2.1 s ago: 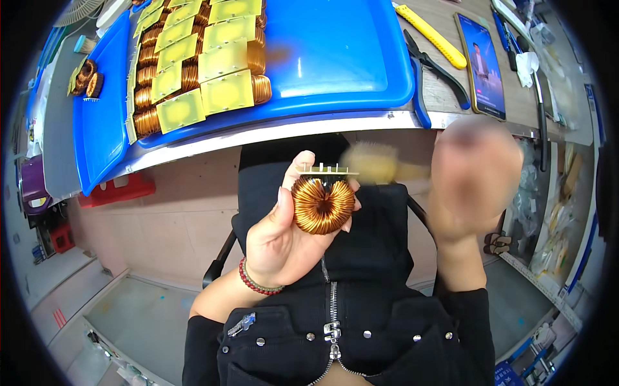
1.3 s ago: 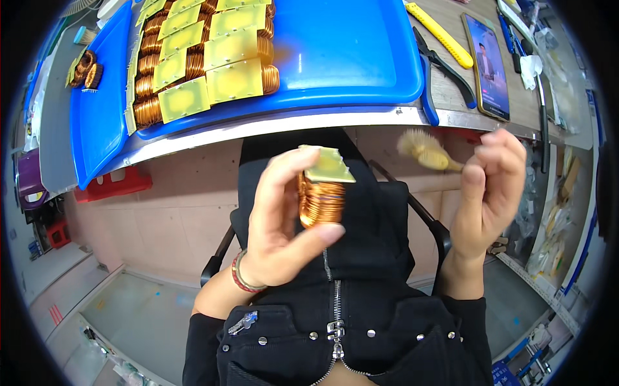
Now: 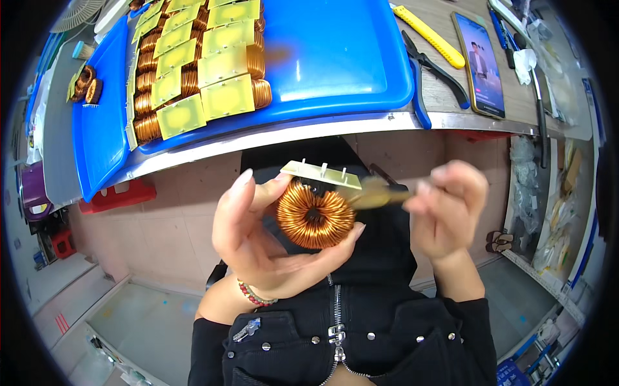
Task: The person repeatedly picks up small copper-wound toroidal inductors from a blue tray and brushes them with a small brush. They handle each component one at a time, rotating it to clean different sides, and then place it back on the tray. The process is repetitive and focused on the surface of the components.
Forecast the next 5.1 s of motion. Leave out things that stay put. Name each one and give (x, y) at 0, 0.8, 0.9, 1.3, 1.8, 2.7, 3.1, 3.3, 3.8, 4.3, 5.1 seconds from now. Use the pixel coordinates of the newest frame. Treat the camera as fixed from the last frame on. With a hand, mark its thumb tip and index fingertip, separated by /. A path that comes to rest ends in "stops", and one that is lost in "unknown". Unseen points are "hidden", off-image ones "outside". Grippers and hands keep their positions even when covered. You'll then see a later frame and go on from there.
small wooden brush: (397, 196) (437, 155) (437, 155) (439, 155) (442, 172) outside outside outside (355, 58) (308, 228) (382, 150)
copper toroidal inductor with yellow board: (315, 208) (316, 189) (309, 186) (314, 185) (326, 193) outside outside stops
copper toroidal inductor with yellow board: (93, 93) (93, 93) (93, 93) (93, 93) (93, 93) (93, 93) (76, 100) (76, 101) (53, 155) (262, 209) (281, 227)
left hand: (347, 231)/(238, 170) (309, 222)/(276, 132) (268, 189)/(296, 134) (270, 168)/(315, 136) (277, 181)/(320, 139) (107, 103)/(83, 95) (121, 97)/(122, 82) (126, 78)/(110, 78) (113, 139)/(91, 92) (274, 259)/(203, 166) (204, 244)/(271, 165)
right hand: (404, 195)/(416, 188) (444, 167)/(451, 161) (443, 166)/(450, 161) (446, 167)/(452, 161) (423, 194)/(449, 151) outside outside outside (378, 64)/(387, 59) (320, 218)/(329, 218) (390, 164)/(398, 155)

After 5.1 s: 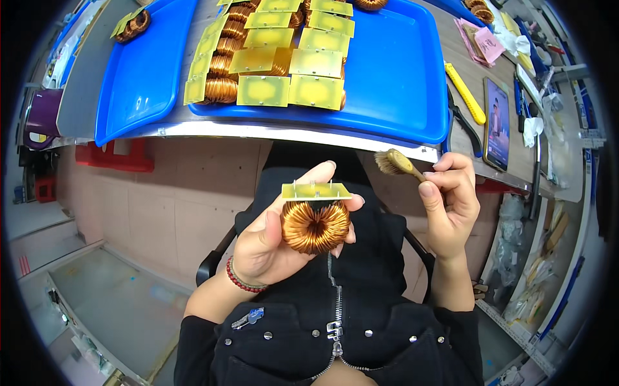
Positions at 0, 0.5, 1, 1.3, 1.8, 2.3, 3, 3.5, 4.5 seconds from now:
small wooden brush: (416, 173) (418, 184) (418, 171) (379, 178) (405, 171) (384, 212) (406, 162) (414, 168) (427, 228)
copper toroidal inductor with yellow board: (315, 220) (312, 206) (317, 207) (326, 211) (326, 213) (318, 200) (327, 197) (316, 197) (334, 233)
left hand: (264, 212)/(329, 161) (273, 209)/(317, 153) (283, 217)/(318, 153) (301, 228)/(318, 153) (285, 217)/(329, 159) (283, 208)/(310, 147) (278, 189)/(335, 148) (342, 212)/(251, 156) (330, 252)/(331, 138)
right hand: (419, 185)/(427, 179) (425, 187)/(434, 186) (398, 194)/(422, 172) (342, 226)/(362, 191) (412, 206)/(420, 178) (386, 216)/(402, 220) (409, 172)/(418, 172) (415, 186)/(426, 183) (410, 227)/(391, 220)

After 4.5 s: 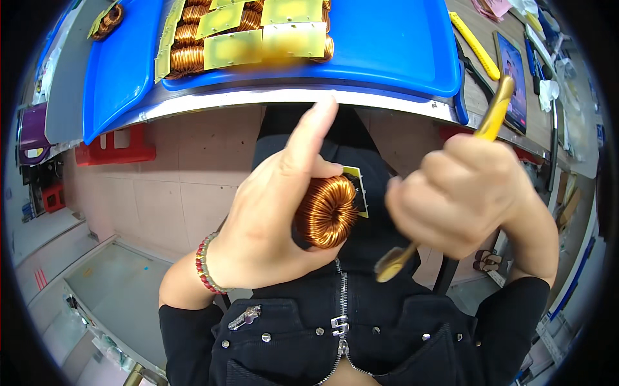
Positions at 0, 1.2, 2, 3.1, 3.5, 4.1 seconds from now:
small wooden brush: (443, 198) (383, 213) (390, 173) (437, 176) (452, 83) outside
copper toroidal inductor with yellow board: (328, 208) (303, 177) (296, 154) (365, 165) (398, 97) outside
left hand: (330, 228)/(313, 89) (339, 188)/(198, 165) (335, 162)/(241, 82) (359, 186)/(392, 200) (391, 135)/(433, 132) (130, 9)/(86, 24)
right hand: (423, 197)/(400, 189) (393, 206)/(402, 215) (405, 186)/(405, 178) (455, 166)/(481, 131) (407, 137)/(387, 62) outside

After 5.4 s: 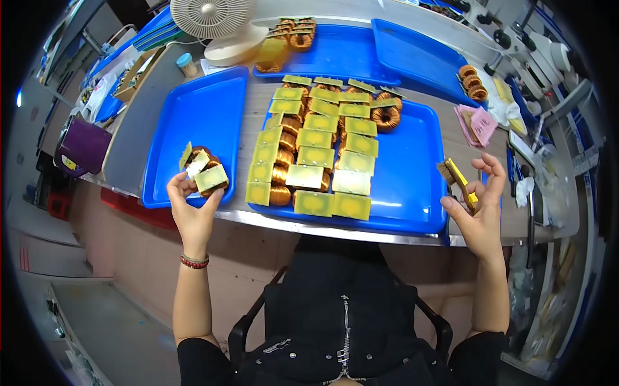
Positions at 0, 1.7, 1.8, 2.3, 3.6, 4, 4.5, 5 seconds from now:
small wooden brush: (458, 184) (407, 320) (398, 327) (406, 318) (393, 311) (434, 263) (427, 268) (395, 298)
copper toroidal inductor with yellow board: (211, 179) (368, 287) (369, 287) (369, 294) (356, 282) (358, 288) (354, 281) (357, 283)
left hand: (220, 191)/(189, 173) (377, 312)/(352, 260) (382, 318)/(361, 258) (355, 305)/(351, 247) (323, 276)/(358, 247) (325, 283)/(361, 250) (324, 276)/(353, 242) (367, 295)/(345, 283)
right hand: (446, 202)/(484, 154) (364, 311)/(388, 276) (367, 308)/(387, 286) (362, 310)/(387, 265) (396, 298)/(407, 299) (427, 273)/(432, 276) (416, 281)/(425, 282) (404, 302)/(405, 299)

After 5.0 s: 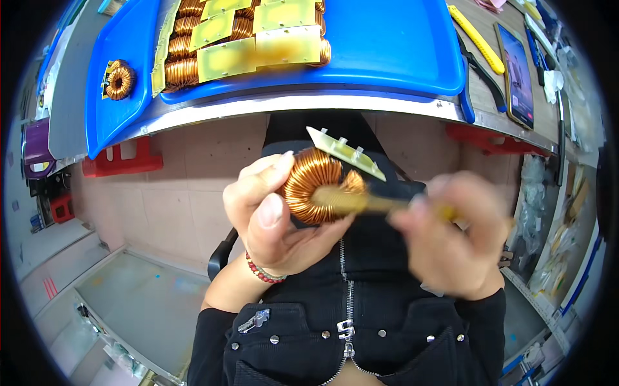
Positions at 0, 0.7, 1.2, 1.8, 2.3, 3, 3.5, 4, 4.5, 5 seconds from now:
small wooden brush: (397, 206) (385, 184) (417, 179) (401, 175) (489, 154) (418, 106) outside outside (302, 108) (426, 169)
copper toroidal inductor with yellow board: (322, 181) (312, 178) (313, 169) (306, 160) (330, 161) (346, 155) outside outside outside outside
copper toroidal inductor with yellow board: (120, 83) (120, 83) (120, 83) (120, 83) (120, 83) (120, 83) (120, 83) (129, 77) (183, 139) (297, 179)
left hand: (351, 199)/(267, 186) (348, 200)/(213, 154) (355, 204)/(230, 117) (342, 191)/(226, 100) (302, 182)/(327, 192) (329, 166)/(349, 192) (151, 86)/(105, 78) (139, 75)/(116, 73) (214, 141)/(122, 158) (317, 202)/(230, 128)
right hand: (411, 212)/(413, 210) (401, 181)/(409, 177) (433, 175)/(437, 163) (403, 184)/(404, 177) (493, 174)/(499, 152) (368, 177)/(337, 102) outside outside (330, 75)/(349, 53) (366, 225)/(389, 125)

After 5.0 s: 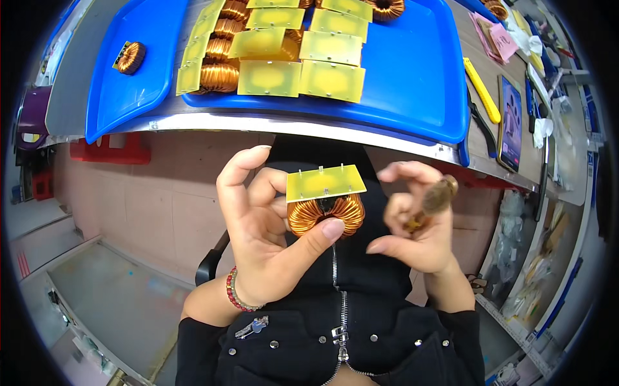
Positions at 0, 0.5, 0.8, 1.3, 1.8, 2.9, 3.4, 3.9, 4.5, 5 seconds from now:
small wooden brush: (428, 206) (405, 260) (420, 230) (408, 268) (443, 179) (459, 212) (373, 225) (446, 200) (412, 289) (387, 281)
copper toroidal inductor with yellow board: (325, 205) (352, 203) (366, 221) (368, 206) (338, 205) (327, 211) (328, 210) (332, 213) (340, 216) (345, 223)
left hand: (337, 226)/(266, 146) (372, 248)/(329, 147) (347, 246)/(324, 148) (392, 254)/(347, 152) (297, 197)/(332, 142) (347, 230)/(223, 190) (341, 221)/(247, 169) (341, 226)/(253, 173) (337, 229)/(280, 159) (347, 243)/(340, 174)
right hand: (371, 249)/(402, 165) (345, 233)/(381, 192) (352, 241)/(377, 168) (354, 230)/(382, 200) (439, 194)/(446, 205) (451, 230)/(460, 235) (383, 231)/(392, 233) (441, 222)/(451, 218) (364, 284)/(403, 269) (334, 292)/(375, 282)

